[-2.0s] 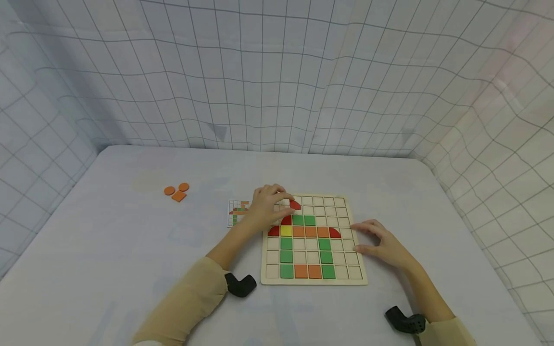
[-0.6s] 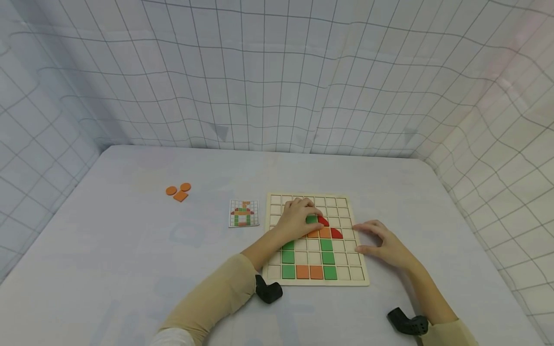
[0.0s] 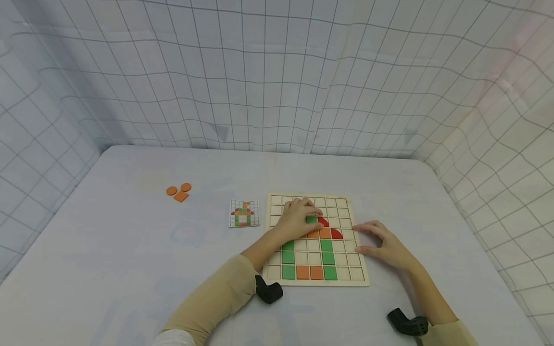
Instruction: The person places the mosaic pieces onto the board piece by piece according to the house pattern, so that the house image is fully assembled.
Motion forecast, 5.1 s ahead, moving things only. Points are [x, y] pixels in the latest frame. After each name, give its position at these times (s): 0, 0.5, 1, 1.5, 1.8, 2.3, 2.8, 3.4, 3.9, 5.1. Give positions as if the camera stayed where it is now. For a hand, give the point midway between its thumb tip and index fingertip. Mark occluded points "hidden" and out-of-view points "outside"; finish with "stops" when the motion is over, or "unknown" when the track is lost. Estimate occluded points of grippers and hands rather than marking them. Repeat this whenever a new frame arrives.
orange square piece: [181, 196] [181, 196] [181, 196] [180, 196] [180, 196] [181, 196] [204, 189] [260, 191] [294, 200] [310, 210]
left hand: [314, 220] [277, 196] [210, 189] [172, 197] [172, 198] [173, 197] [195, 192] [252, 193] [286, 200] [303, 211]

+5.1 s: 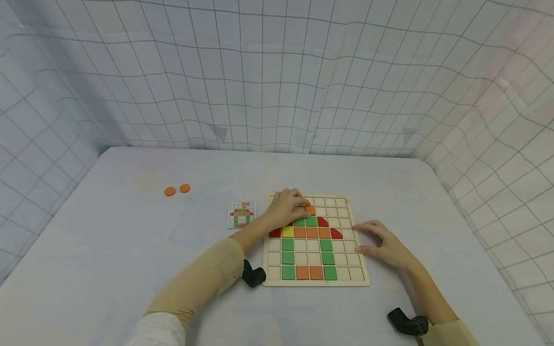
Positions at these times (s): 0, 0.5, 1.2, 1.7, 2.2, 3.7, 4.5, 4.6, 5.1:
orange round piece: [170, 191] [170, 191] [170, 191] [170, 191] [170, 191] [229, 175] [293, 186] [297, 188] [313, 194]
left hand: [302, 212] [301, 211] [277, 194] [206, 186] [166, 189] [222, 176] [286, 187] [290, 188] [306, 196]

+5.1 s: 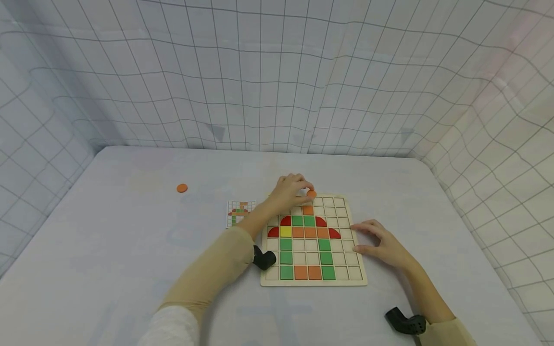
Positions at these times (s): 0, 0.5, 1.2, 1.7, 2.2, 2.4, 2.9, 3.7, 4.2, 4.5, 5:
orange round piece: [182, 188] [182, 188] [182, 188] [182, 188] [182, 188] [182, 188] [182, 188] [181, 188] [199, 181] [232, 179] [282, 186]
left hand: [304, 196] [311, 199] [312, 201] [309, 194] [276, 178] [256, 176] [200, 181] [173, 188] [192, 183] [224, 181] [273, 188]

